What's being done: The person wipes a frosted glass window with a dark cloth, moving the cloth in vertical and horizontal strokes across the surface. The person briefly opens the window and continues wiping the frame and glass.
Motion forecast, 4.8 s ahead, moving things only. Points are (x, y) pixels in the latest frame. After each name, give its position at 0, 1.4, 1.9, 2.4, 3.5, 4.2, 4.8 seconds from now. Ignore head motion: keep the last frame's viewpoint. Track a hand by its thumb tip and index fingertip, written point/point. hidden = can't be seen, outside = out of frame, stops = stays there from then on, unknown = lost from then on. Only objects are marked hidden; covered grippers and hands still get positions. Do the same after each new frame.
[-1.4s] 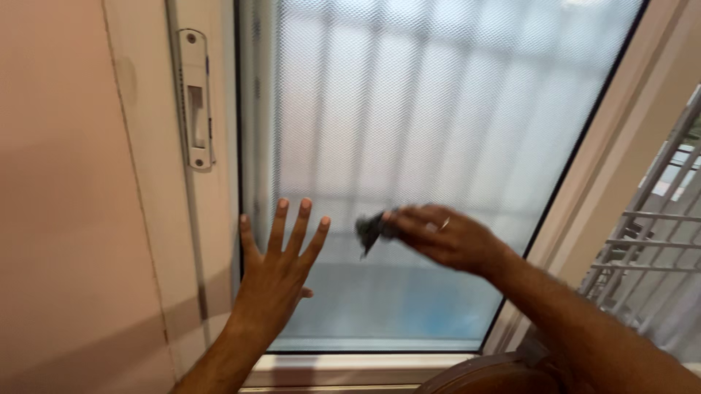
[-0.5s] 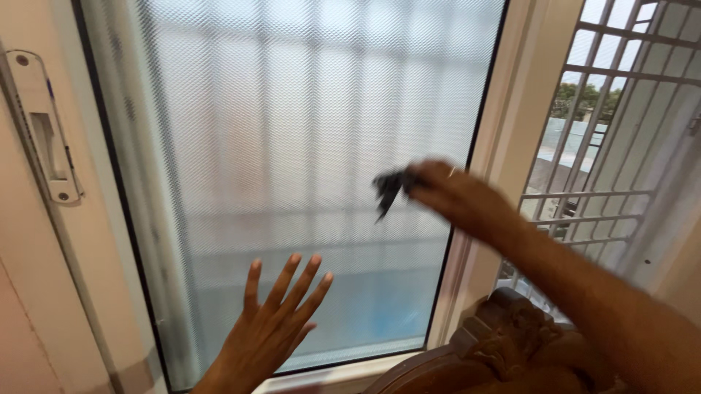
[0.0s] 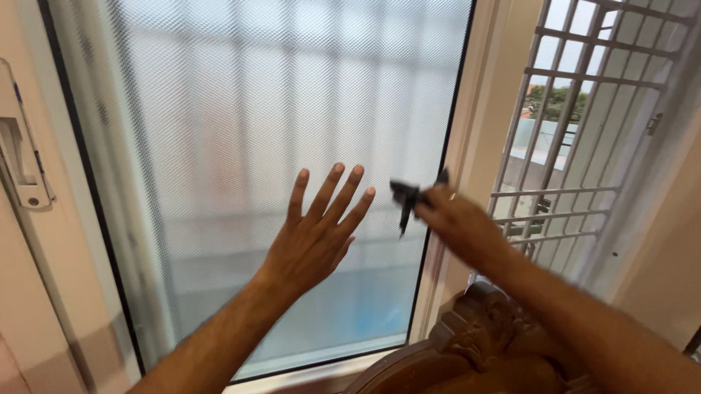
dark cloth: (412, 197) (484, 61) hidden hidden (410, 209) (427, 200) (331, 143)
left hand: (354, 239)/(374, 192) (369, 159)/(379, 106) (364, 157)/(374, 105) (362, 155)/(370, 101) (359, 160)/(369, 104) (404, 231)/(435, 205) (306, 168)/(327, 146)
right hand: (431, 215)/(425, 208) (498, 83)/(483, 68) unknown

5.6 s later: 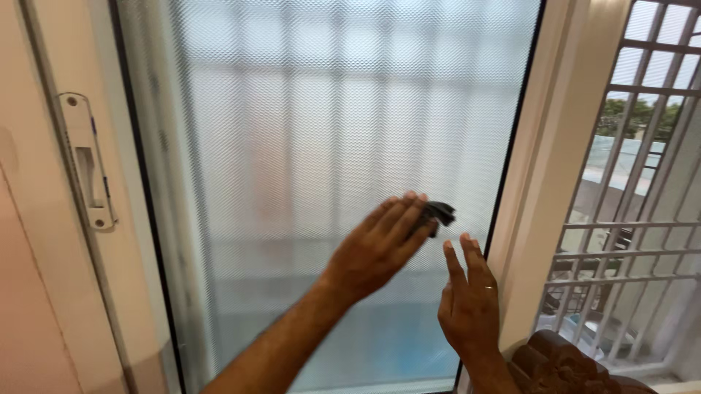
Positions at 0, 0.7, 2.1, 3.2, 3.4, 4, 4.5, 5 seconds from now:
dark cloth: (435, 213) (223, 178) (469, 236) (244, 189) (205, 147) (330, 134) (273, 116) (258, 70)
left hand: (418, 236)/(429, 214) (279, 215)/(258, 178) (446, 272)/(459, 254) (247, 219)/(257, 191) (201, 184)/(208, 152) (326, 191)/(345, 151) (264, 158)/(275, 126) (304, 119)/(278, 70)
right hand: (456, 282)/(449, 242) (447, 281)/(444, 242) (474, 279)/(495, 253) (431, 176)/(451, 131) (430, 178)/(449, 133) (432, 179)/(451, 135) (427, 174)/(447, 129) (424, 174)/(443, 129)

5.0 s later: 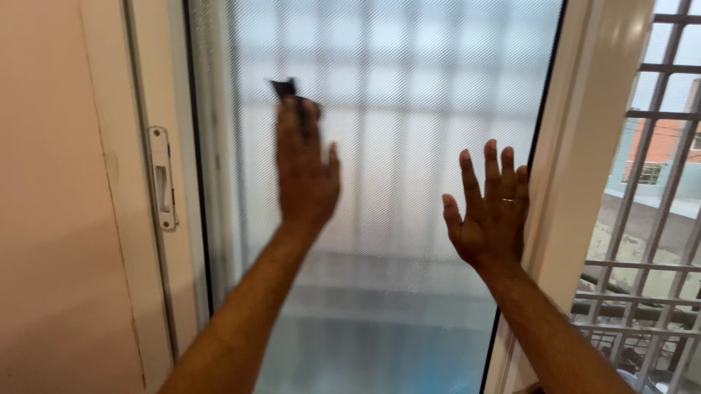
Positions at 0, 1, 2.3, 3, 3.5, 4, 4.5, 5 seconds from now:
dark cloth: (294, 101) (243, 83) (262, 211) (239, 21) (295, 135) (330, 120) stops
left hand: (332, 141)/(310, 100) (285, 131)/(251, 80) (300, 244)/(274, 205) (276, 52)/(252, 2) (323, 186)/(312, 141) (330, 173)/(335, 128) (352, 178)/(346, 130) (335, 174)/(338, 125)

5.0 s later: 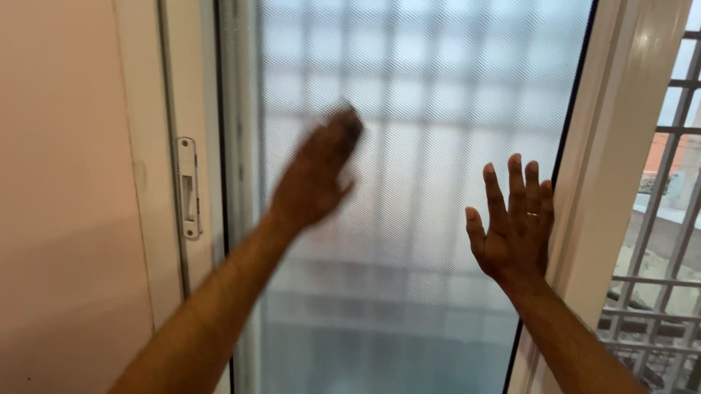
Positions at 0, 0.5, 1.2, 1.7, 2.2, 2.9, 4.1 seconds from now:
dark cloth: (349, 124) (363, 45) (341, 168) (413, 123) (459, 201) (447, 214) (520, 197)
left hand: (352, 177)/(357, 127) (389, 94)/(375, 42) (350, 211)/(350, 167) (448, 180)/(443, 131) (469, 256)/(475, 203) (371, 195)/(355, 145) (368, 192)/(350, 142)
right hand: (469, 209)/(490, 165) (468, 207)/(488, 165) (471, 209)/(490, 165) (467, 211)/(487, 169) (444, 236)/(455, 190) (447, 238)/(442, 197) (541, 212)/(522, 200)

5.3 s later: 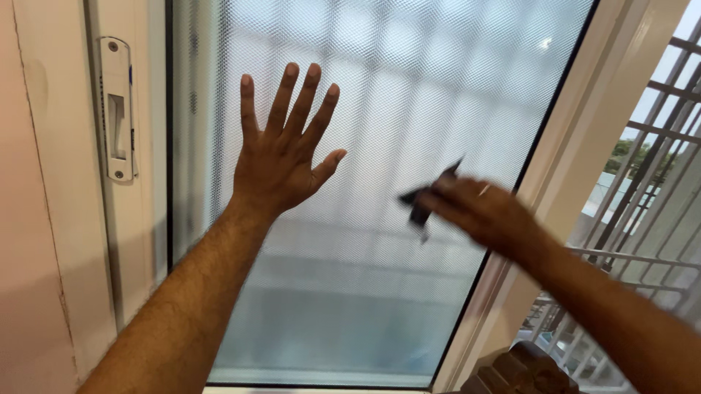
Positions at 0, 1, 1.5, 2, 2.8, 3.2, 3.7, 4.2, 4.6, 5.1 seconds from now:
dark cloth: (427, 199) (480, 70) (423, 128) (516, 15) outside outside outside (378, 163) (486, 13) (378, 118)
right hand: (446, 197)/(425, 184) (496, 81)/(483, 67) (442, 137)/(412, 127) (484, 54)/(499, 11) outside outside (484, 21)/outside (394, 193)/(378, 153) (440, 80)/(449, 27) (406, 137)/(384, 113)

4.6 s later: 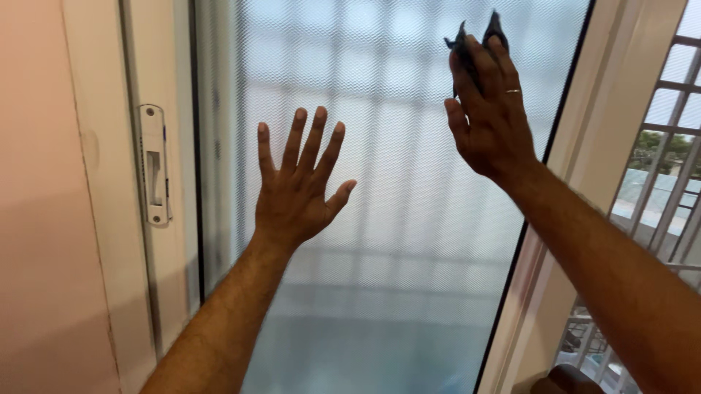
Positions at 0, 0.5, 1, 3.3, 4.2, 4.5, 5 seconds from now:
dark cloth: (475, 46) (382, 150) hidden hidden (520, 91) (482, 176) (467, 218)
left hand: (356, 180)/(342, 126) (357, 180)/(341, 123) (353, 181)/(337, 124) (350, 182)/(334, 122) (337, 177)/(324, 117) (337, 176)/(326, 118) (335, 172)/(320, 114)
right hand: (439, 110)/(441, 61) (412, 164)/(387, 145) unknown

